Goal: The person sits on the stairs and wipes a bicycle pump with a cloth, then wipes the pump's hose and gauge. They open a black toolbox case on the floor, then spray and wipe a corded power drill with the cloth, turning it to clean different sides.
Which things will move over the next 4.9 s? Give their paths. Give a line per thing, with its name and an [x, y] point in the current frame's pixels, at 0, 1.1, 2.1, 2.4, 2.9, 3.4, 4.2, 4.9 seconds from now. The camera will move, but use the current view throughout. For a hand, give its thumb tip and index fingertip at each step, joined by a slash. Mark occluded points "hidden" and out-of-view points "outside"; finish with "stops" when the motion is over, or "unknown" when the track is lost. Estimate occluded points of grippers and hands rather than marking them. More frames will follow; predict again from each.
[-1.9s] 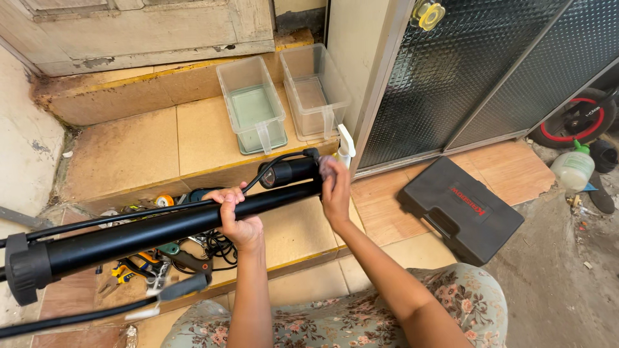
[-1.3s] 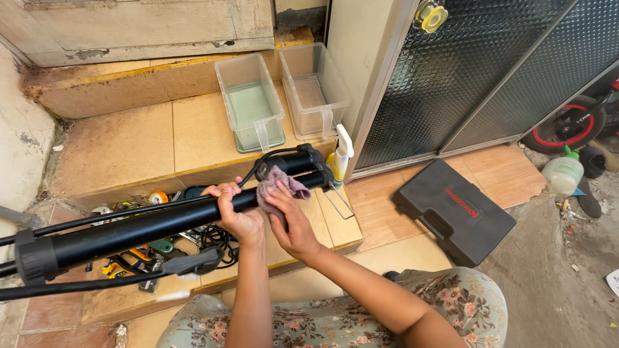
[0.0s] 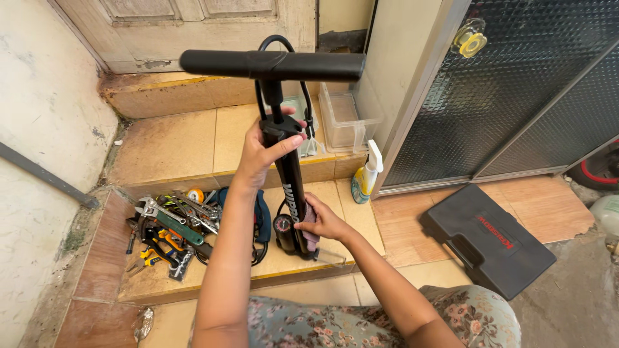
black bicycle floor pump: [288, 164] [295, 154] [293, 165] [293, 162] [295, 162] [296, 157] [299, 143] [295, 138]
purple cloth: [309, 227] [309, 211] [346, 222] [314, 227] [307, 248] [323, 217] [289, 196] [298, 185]
left hand: [294, 143]/[288, 115] [316, 150]/[292, 137] [310, 161]/[294, 155] [311, 158]/[294, 150] [317, 160]/[294, 152] [281, 149]/[284, 113] [303, 103]/[307, 110] [295, 109]/[300, 110]
right hand: [297, 227]/[295, 195] [312, 212]/[310, 182] [347, 237]/[346, 221] [313, 220]/[307, 204] [299, 224]/[305, 196] [304, 200]/[295, 176] [296, 198]/[292, 183] [313, 165]/[296, 158]

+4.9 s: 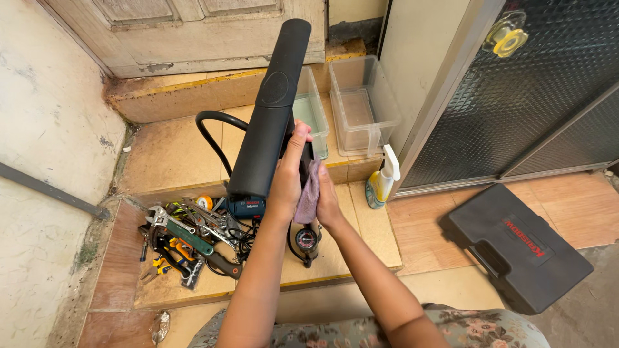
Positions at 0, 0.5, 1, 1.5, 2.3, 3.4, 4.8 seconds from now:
black bicycle floor pump: [303, 159] [307, 172] [309, 171] [315, 176] [197, 200] [160, 262] [182, 261]
purple cloth: [309, 196] [312, 230] [324, 242] [326, 230] [328, 214] [316, 197] [363, 210]
left hand: [301, 127]/[308, 126] [305, 130]/[309, 130] [308, 128]/[313, 129] [318, 125]/[321, 127] [262, 199]/[259, 198] [217, 232]/[224, 223] [222, 233]/[233, 229]
right hand: [325, 175]/[306, 167] [319, 200]/[309, 192] [326, 237]/[320, 232] [333, 238]/[329, 231] [329, 228]/[323, 219] [327, 216]/[316, 213] [361, 233]/[352, 204]

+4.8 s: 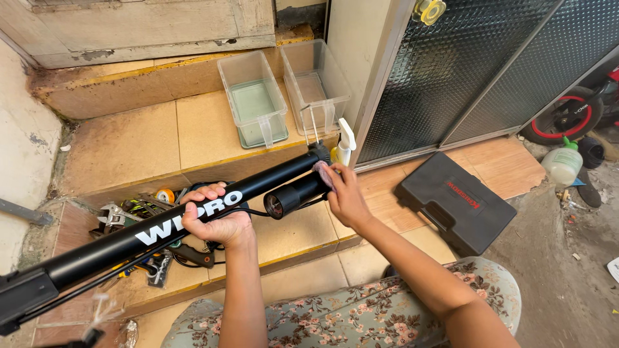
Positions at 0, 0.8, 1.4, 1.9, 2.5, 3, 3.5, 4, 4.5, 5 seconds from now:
black bicycle floor pump: [150, 236] [154, 225] [154, 187] [148, 209] [157, 203] [163, 204] [179, 186] [177, 173] [179, 168] [254, 141]
purple cloth: [325, 174] [302, 177] [329, 185] [307, 178] [279, 172] [302, 190] [313, 205] [287, 177] [292, 181] [285, 213]
left hand: [189, 205]/[201, 201] [199, 191]/[209, 193] [209, 180]/[207, 180] [181, 183]/[186, 185] [224, 202]/[226, 201] [239, 209]/[240, 207] [248, 207]/[251, 205] [240, 174]/[242, 169] [248, 168]/[243, 157] [238, 105]/[232, 91]
right hand: [326, 196]/[315, 170] [307, 206]/[304, 171] [311, 184]/[319, 161] [303, 207]/[298, 190] [299, 201]/[288, 185] [298, 210]/[302, 213] [308, 196]/[311, 205] [279, 220]/[275, 197] [262, 192]/[255, 165] [262, 196]/[263, 163]

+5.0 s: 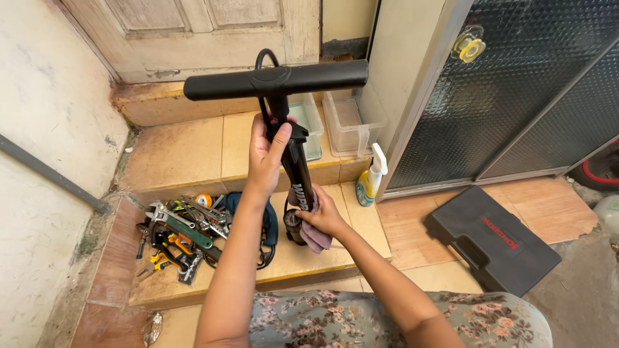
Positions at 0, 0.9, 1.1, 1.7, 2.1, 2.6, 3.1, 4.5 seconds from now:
black bicycle floor pump: [295, 159] [316, 156] [318, 158] [324, 152] [326, 198] [323, 143] [328, 195] [303, 154]
purple cloth: [313, 230] [305, 199] [326, 225] [338, 147] [343, 129] [322, 171] [336, 95] [348, 246]
left hand: [288, 127]/[284, 115] [321, 130]/[311, 121] [321, 129]/[310, 117] [335, 164]/[323, 131] [337, 164]/[325, 133] [337, 166]/[322, 134] [342, 171]/[328, 136] [326, 180]/[318, 177]
right hand: [294, 211]/[298, 181] [307, 176]/[324, 149] [314, 195]/[323, 169] [339, 143]/[342, 125] [331, 159]/[325, 141] [349, 131]/[349, 115] [318, 103]/[311, 82] [355, 230]/[352, 226]

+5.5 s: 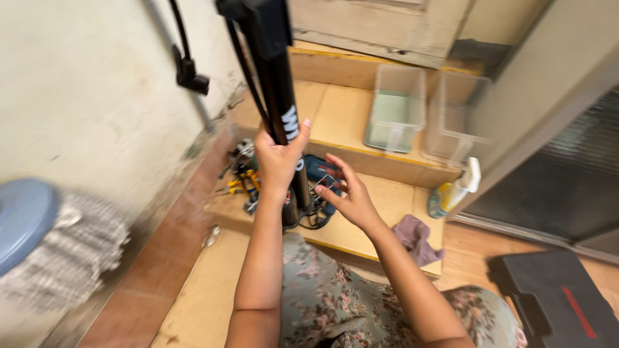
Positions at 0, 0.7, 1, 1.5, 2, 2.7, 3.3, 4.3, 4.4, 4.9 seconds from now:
black bicycle floor pump: [279, 97] [322, 152] [474, 166] outside outside outside outside outside outside outside
left hand: [305, 123]/[294, 120] [335, 186]/[325, 168] [467, 205]/[464, 178] outside outside outside outside outside outside outside
right hand: [319, 191]/[330, 156] [311, 198]/[329, 145] [461, 206]/[490, 162] outside outside outside outside outside outside outside

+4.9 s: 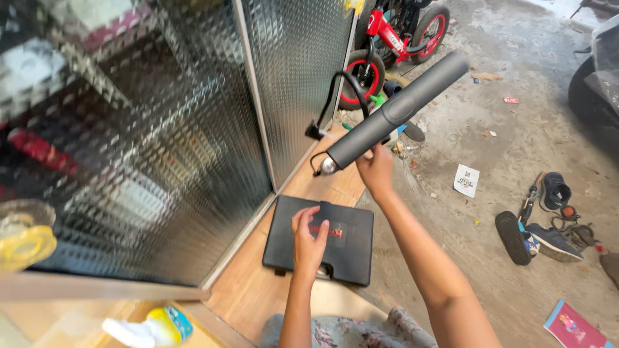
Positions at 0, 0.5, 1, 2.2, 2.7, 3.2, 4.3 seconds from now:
black bicycle floor pump: [372, 137] [378, 272] hidden hidden hidden hidden hidden
left hand: [326, 222]/[317, 207] [347, 271]/[291, 232] outside unknown
right hand: [356, 153]/[366, 138] [344, 252]/[371, 209] unknown

